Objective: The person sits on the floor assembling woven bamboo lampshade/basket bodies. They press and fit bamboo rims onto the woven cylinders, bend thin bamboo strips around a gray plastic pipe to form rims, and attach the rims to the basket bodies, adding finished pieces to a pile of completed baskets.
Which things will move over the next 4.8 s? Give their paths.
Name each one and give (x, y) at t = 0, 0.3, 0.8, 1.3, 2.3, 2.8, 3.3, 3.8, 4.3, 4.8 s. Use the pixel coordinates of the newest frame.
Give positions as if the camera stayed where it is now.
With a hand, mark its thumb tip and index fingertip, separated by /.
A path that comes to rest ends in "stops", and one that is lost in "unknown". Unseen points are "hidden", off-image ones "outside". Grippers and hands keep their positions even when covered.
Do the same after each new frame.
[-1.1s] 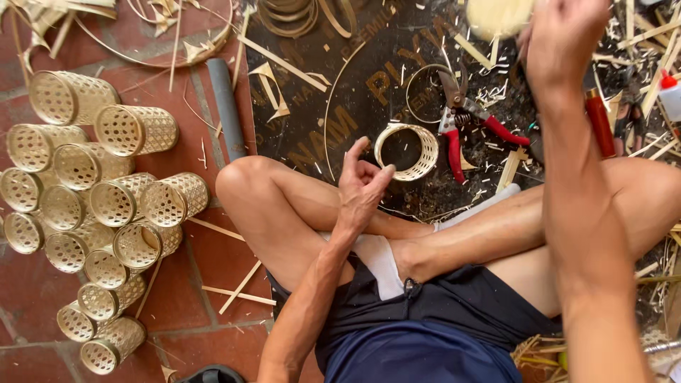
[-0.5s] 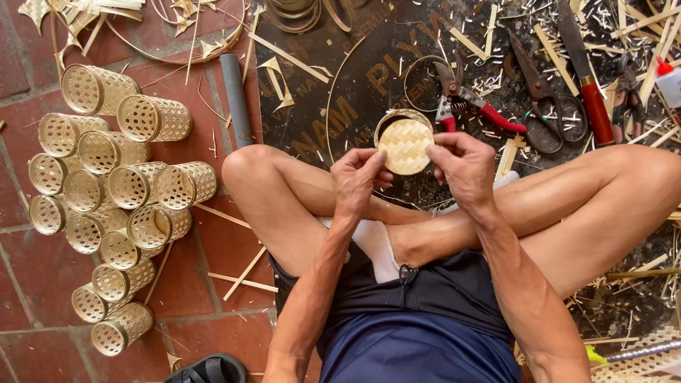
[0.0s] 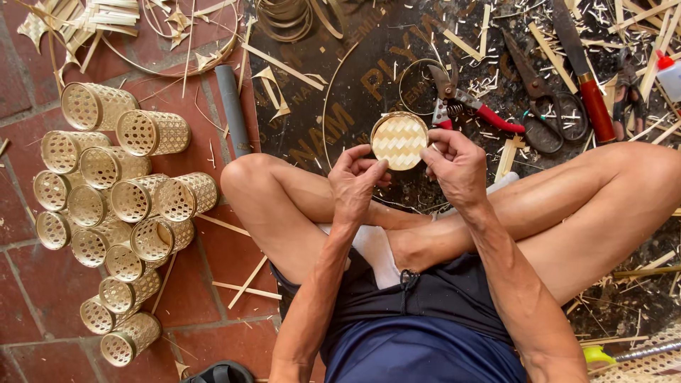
left hand: (381, 160)/(374, 149) (381, 155)/(375, 144) (383, 147)/(376, 141) (381, 141)/(364, 113) (380, 146)/(367, 117) (382, 150)/(369, 122) (385, 150)/(371, 122) (386, 149)/(372, 121) (398, 151)/(377, 126) (399, 155)/(378, 136)
right hand: (423, 151)/(427, 138) (423, 148)/(429, 131) (421, 139)/(430, 120) (419, 140)/(424, 125) (425, 140)/(427, 133) (427, 139)/(428, 132) (429, 140)/(429, 132) (426, 136)/(432, 122) (414, 132)/(420, 110) (408, 148)/(416, 117)

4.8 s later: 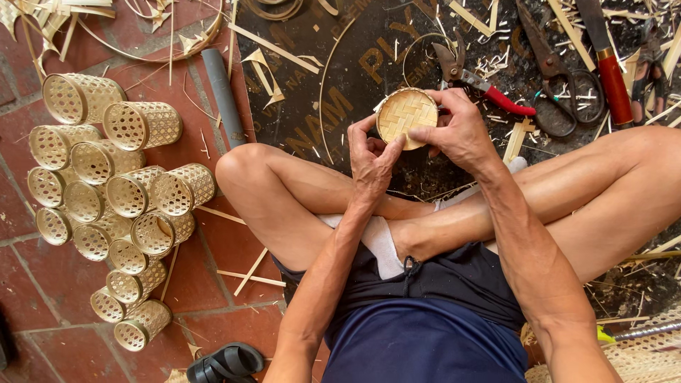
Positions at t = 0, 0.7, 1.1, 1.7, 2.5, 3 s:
round woven bamboo disc: (408, 121) (399, 122) (402, 124) (396, 122) (391, 203) (359, 225)
open-weave bamboo cylinder basket: (408, 118) (399, 120) (401, 123) (395, 121) (356, 215) (341, 233)
left hand: (401, 136)/(379, 116) (391, 125)/(371, 111) (401, 134)/(373, 112) (389, 130)/(366, 104) (304, 267)/(345, 226) (326, 259)/(336, 219)
right hand: (410, 129)/(419, 95) (410, 123)/(419, 99) (406, 122)/(410, 90) (418, 137)/(419, 110) (395, 192)/(384, 173) (373, 221)/(376, 200)

